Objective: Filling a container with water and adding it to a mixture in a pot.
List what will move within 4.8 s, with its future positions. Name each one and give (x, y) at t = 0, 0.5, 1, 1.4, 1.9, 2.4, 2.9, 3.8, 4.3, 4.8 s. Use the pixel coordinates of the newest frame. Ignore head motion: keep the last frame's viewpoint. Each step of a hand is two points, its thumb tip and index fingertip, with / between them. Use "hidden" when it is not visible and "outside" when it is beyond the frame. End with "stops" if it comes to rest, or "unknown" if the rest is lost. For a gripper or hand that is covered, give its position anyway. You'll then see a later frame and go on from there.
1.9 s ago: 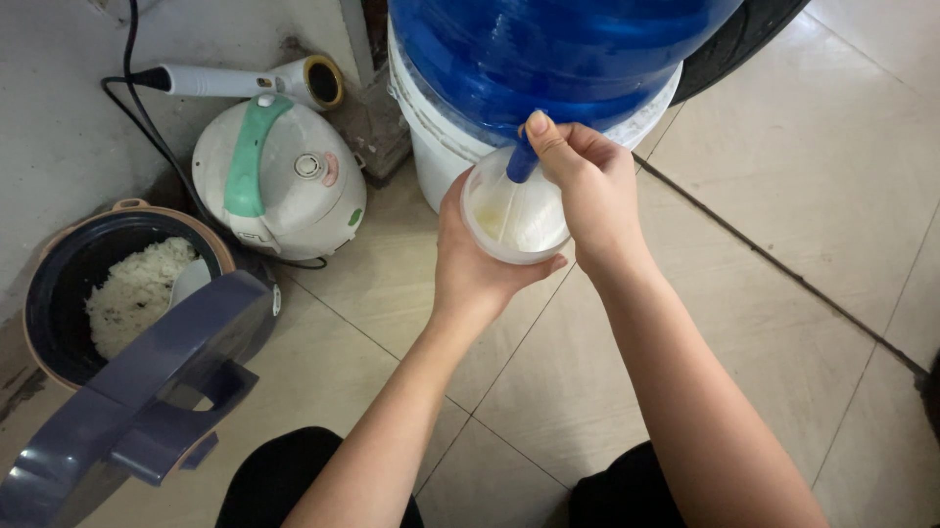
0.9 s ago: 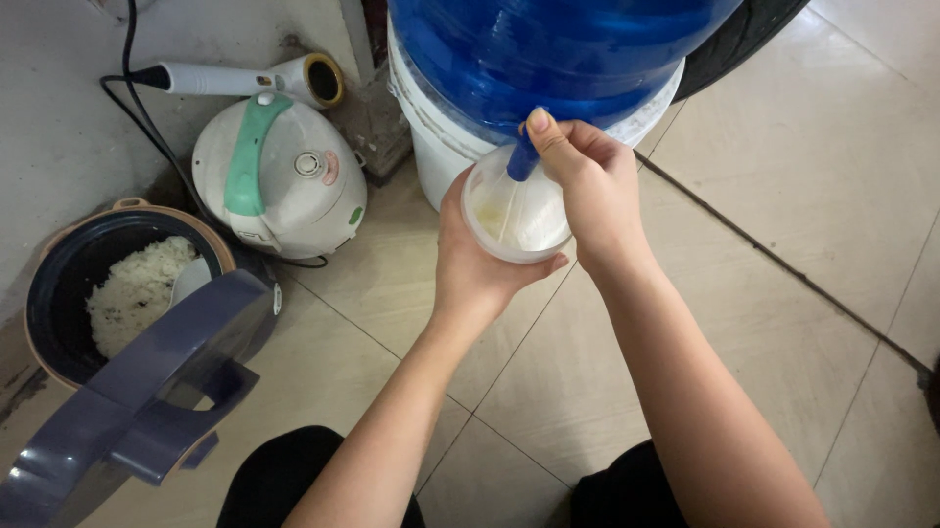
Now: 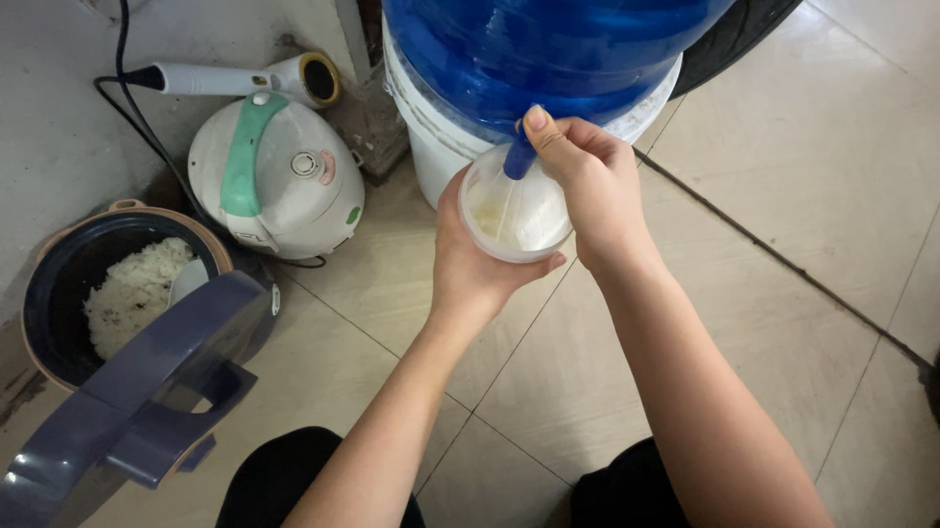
right hand: (526, 103)/(521, 140) (526, 104)/(523, 142) (533, 97)/(527, 131) (534, 99)/(528, 132) (532, 102)/(527, 134) (529, 99)/(525, 135) (529, 101)/(527, 134) (527, 98)/(524, 133) (529, 102)/(526, 136) (542, 114)/(524, 145)

